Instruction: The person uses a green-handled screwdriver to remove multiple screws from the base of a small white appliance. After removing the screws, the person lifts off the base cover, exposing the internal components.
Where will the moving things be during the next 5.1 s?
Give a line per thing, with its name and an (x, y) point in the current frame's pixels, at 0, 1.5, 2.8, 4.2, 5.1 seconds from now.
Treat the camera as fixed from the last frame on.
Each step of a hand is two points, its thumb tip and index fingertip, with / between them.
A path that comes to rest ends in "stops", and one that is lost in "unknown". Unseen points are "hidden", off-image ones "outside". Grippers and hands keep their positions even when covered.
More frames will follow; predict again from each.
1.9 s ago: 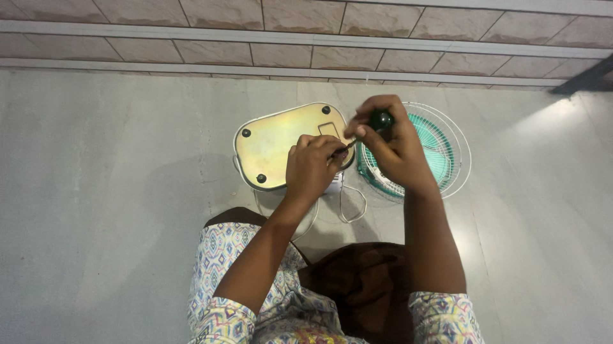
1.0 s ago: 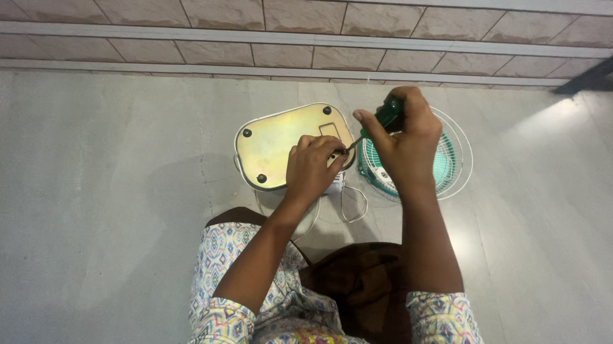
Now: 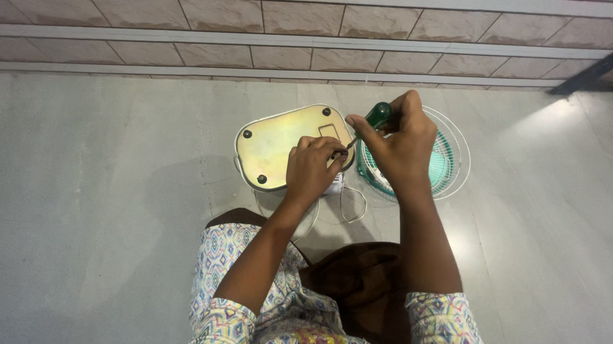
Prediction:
green-handled screwdriver: (367, 125) (376, 133) (372, 130) (372, 131) (375, 127)
left hand: (344, 159)/(343, 152) (347, 161)/(345, 153) (352, 176)/(346, 153) stops
right hand: (351, 116)/(389, 117) (385, 127)/(381, 91) (366, 117)/(388, 108) (355, 115)/(372, 111) (377, 99)/(382, 98)

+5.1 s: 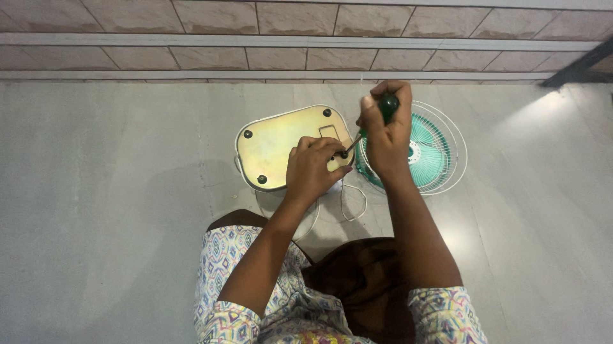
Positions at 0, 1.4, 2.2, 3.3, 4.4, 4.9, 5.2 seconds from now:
green-handled screwdriver: (370, 124) (375, 139) (373, 126) (376, 143) (367, 129) (366, 127) (372, 128)
right hand: (370, 97)/(376, 95) (359, 128)/(355, 137) (378, 116)/(373, 109) (378, 150)/(377, 129) (356, 133)/(377, 105) (352, 112)/(383, 113) (375, 118)/(376, 88)

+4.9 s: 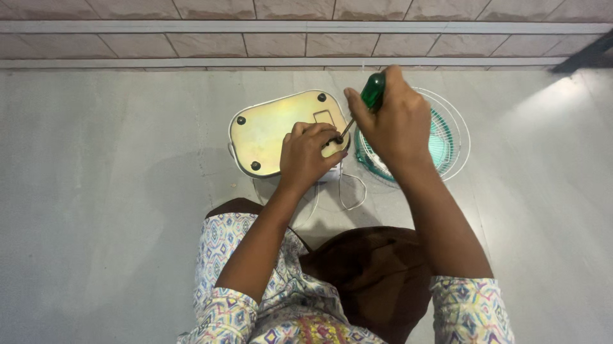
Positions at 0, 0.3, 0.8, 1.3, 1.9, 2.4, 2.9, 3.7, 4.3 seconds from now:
right hand: (347, 92)/(379, 92) (369, 96)/(370, 64) (346, 99)/(379, 91) (365, 106)/(361, 79) (354, 81)/(385, 84) (360, 100)/(365, 81) (369, 84)/(370, 69) (364, 87)/(378, 72) (364, 101)/(376, 78)

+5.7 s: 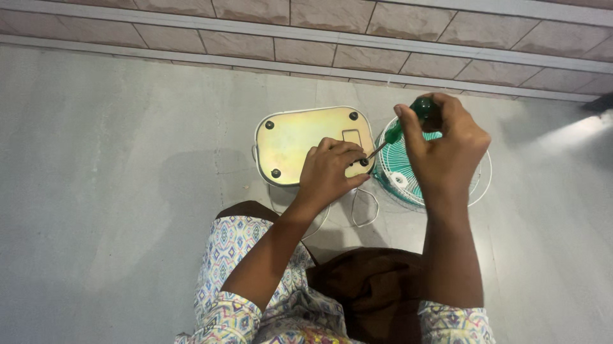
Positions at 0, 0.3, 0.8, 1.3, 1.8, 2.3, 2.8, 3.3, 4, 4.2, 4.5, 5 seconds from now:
green-handled screwdriver: (397, 132) (395, 137) (409, 141) (386, 142) (391, 139) (396, 133) (404, 139) (410, 149) (397, 108) (395, 108) (396, 108) (389, 111)
right hand: (400, 105)/(426, 102) (397, 106)/(424, 116) (424, 107)/(446, 127) (395, 139)/(400, 111) (395, 135)/(409, 111) (399, 123)/(420, 97) (410, 128)/(430, 107) (422, 143)/(440, 120) (408, 112)/(417, 90) (407, 112)/(416, 84) (408, 110)/(417, 80) (401, 119)/(392, 94)

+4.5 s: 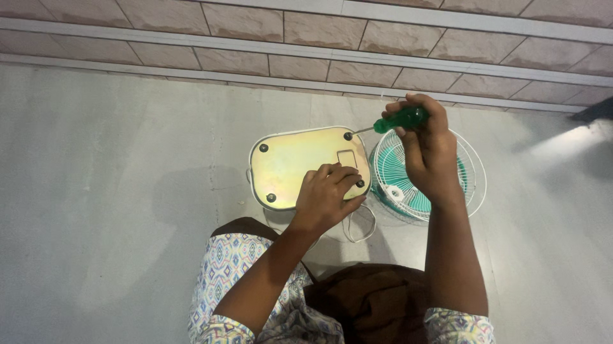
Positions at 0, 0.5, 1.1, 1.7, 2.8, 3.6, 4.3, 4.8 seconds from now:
green-handled screwdriver: (390, 123) (383, 127) (379, 124) (377, 116) (386, 109) (379, 113) (377, 108) (381, 113)
right hand: (402, 126)/(409, 97) (395, 134)/(386, 110) (397, 128)/(380, 116) (377, 119)/(388, 95) (399, 100)/(398, 80) (381, 99)/(386, 85) (379, 97)/(392, 76) (381, 98)/(404, 88)

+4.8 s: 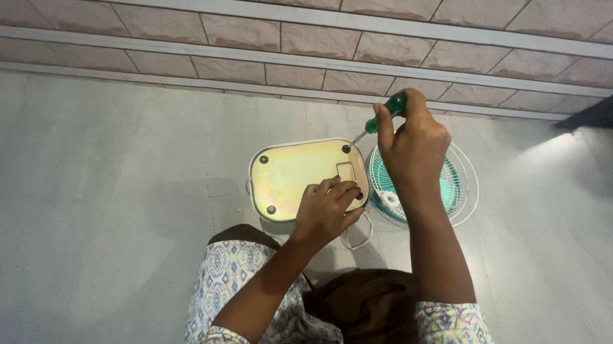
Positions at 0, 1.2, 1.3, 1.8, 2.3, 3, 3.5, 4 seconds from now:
green-handled screwdriver: (377, 119) (388, 136) (393, 135) (389, 144) (383, 142) (299, 187) (294, 198) (293, 200)
left hand: (360, 212)/(357, 190) (343, 239)/(340, 197) (335, 236)/(341, 196) (327, 203)/(339, 189) (322, 203)/(339, 185) (330, 206)/(337, 193) (332, 208)/(336, 203) (333, 210)/(338, 201)
right hand: (378, 105)/(400, 95) (386, 110)/(409, 103) (394, 117)/(406, 95) (395, 138)/(405, 116) (386, 137)/(401, 116) (320, 193)/(312, 174) (315, 210)/(301, 194) (317, 206)/(299, 195)

